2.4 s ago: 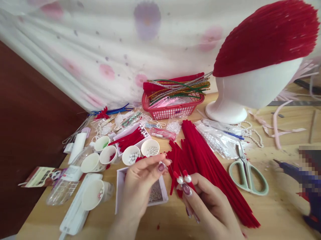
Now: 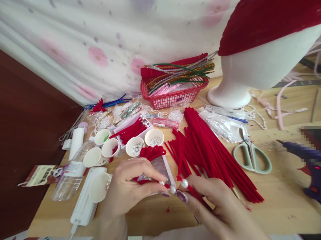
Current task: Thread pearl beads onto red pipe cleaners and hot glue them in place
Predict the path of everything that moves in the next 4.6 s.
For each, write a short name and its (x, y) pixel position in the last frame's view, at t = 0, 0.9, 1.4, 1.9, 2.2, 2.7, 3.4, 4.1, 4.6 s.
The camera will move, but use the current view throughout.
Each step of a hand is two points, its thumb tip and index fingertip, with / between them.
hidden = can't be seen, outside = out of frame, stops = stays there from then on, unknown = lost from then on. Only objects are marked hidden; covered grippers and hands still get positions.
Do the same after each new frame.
red pipe cleaners with pearls: (183, 189) (183, 188) (182, 178) (176, 186) (175, 186) (173, 187) (173, 187) (174, 189) (173, 193)
small white pearl bead: (162, 183) (168, 184) (168, 175) (163, 185) (161, 185) (159, 186) (160, 189) (160, 192) (159, 197)
small white pearl bead: hidden hidden (152, 160) (161, 165) (163, 167) (165, 168) (166, 169) (171, 177) (172, 183)
left hand: (173, 186)/(171, 183) (176, 192)/(171, 186) (156, 160)/(152, 155) (163, 161)/(164, 165) (163, 161)/(168, 170) (166, 163)/(168, 172) (171, 170)/(168, 169) (174, 175)/(173, 178) (176, 182)/(176, 183)
right hand: (183, 192)/(184, 213) (182, 190)/(189, 211) (179, 181)/(181, 199) (179, 185)/(168, 200) (175, 181)/(172, 206) (175, 187)/(176, 210) (173, 186)/(186, 212) (173, 188)/(184, 214) (173, 194)/(190, 218)

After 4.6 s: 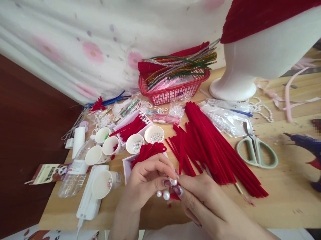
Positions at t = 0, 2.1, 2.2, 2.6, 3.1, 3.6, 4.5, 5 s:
red pipe cleaners with pearls: (173, 191) (175, 172) stops
small white pearl bead: (159, 194) (163, 165) (165, 165) (164, 165) (168, 164) (166, 166) stops
small white pearl bead: (171, 181) hidden (178, 159) (177, 159) (177, 158) (177, 158) (177, 160) (179, 160)
left hand: (175, 180)/(176, 180) (165, 162)/(171, 163) (167, 164)/(171, 166) (164, 165)/(166, 167) (169, 164)/(172, 160) (173, 169)/(172, 166) (167, 168)/(167, 160) (167, 166)/(168, 163)

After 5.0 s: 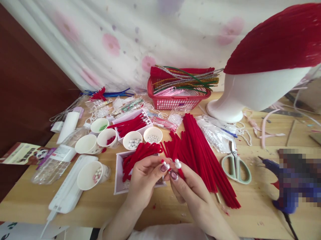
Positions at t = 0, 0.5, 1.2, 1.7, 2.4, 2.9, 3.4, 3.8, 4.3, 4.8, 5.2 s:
red pipe cleaners with pearls: (174, 170) (172, 166) (173, 170) (175, 168) (169, 176) (178, 204) (177, 201) (178, 203) stops
blue hot glue gun: (287, 178) (287, 178) (287, 178) (287, 178) (287, 178) (304, 186) (237, 215) (236, 212) (236, 210) (236, 213) (238, 215)
left hand: (168, 164)/(168, 162) (170, 159)/(169, 151) (173, 157)/(175, 159) (182, 167)/(184, 159) (176, 177)/(178, 173) (165, 206)/(182, 197) (166, 204)/(178, 199) (168, 203)/(178, 197) (170, 205)/(178, 199) stops
right hand: (169, 171)/(166, 182) (171, 169)/(167, 184) (173, 172)/(170, 187) (176, 169)/(168, 181) (281, 200)/(292, 219) (287, 188)/(282, 187) (238, 225)/(236, 232) (237, 225)/(235, 229) (238, 225)/(236, 225) (237, 227)/(235, 223) (234, 227)/(231, 220)

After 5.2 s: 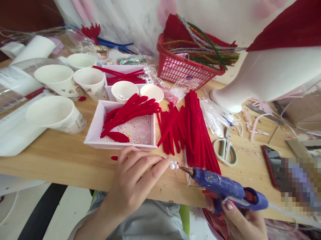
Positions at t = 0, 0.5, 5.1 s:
blue hot glue gun: (226, 187) (234, 197) (297, 185)
right hand: (222, 197)/(217, 192) (227, 200)/(213, 192) (278, 174)/(264, 178)

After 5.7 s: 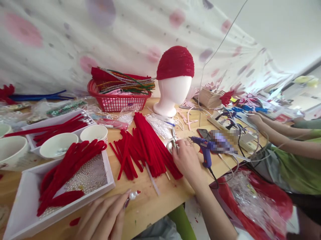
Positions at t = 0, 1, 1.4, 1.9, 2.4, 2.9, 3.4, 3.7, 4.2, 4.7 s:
red pipe cleaners with pearls: (128, 197) (127, 196) (130, 199) (132, 197) (132, 197) (132, 199) (133, 203) stops
pale green scissors: (175, 143) (185, 184) (174, 192) (172, 194) (173, 194) (175, 192) (176, 193) (175, 192) stops
left hand: (118, 202)/(129, 197) (115, 200)/(127, 194) (117, 200)/(129, 196) (117, 202)/(132, 195) (119, 201)/(132, 195) (120, 202)/(132, 199) (121, 204)/(130, 206) (122, 204)/(130, 207) stops
right hand: (173, 148)/(174, 146) (180, 208)/(172, 181) (171, 205)/(165, 187) (169, 205)/(164, 189) (170, 207)/(164, 190) (171, 204)/(165, 186) (175, 191)/(166, 185) (172, 192)/(166, 185) (172, 194)/(167, 184) (177, 184)/(166, 180)

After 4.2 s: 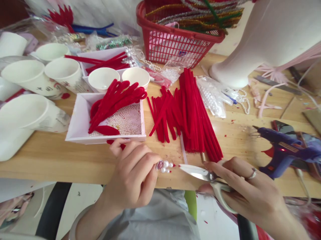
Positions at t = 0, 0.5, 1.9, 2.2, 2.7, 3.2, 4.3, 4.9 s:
red pipe cleaners with pearls: (162, 166) (161, 167) (167, 168) (168, 169) (169, 169) (167, 172) stops
pale green scissors: (213, 179) (210, 177) (220, 186) (218, 186) stops
left hand: (152, 160)/(158, 167) (152, 160)/(157, 169) (149, 164)/(164, 168) (150, 167)/(163, 173) (147, 164)/(163, 173) (148, 164)/(163, 175) (150, 164)/(165, 175) (152, 163)/(165, 175)
right hand: (207, 180)/(204, 166) (216, 173)/(204, 163) (211, 203)/(204, 177) (213, 196)/(203, 173) (210, 187)/(204, 171) (209, 189)/(203, 172) (215, 180)/(203, 170) (221, 179)/(203, 171)

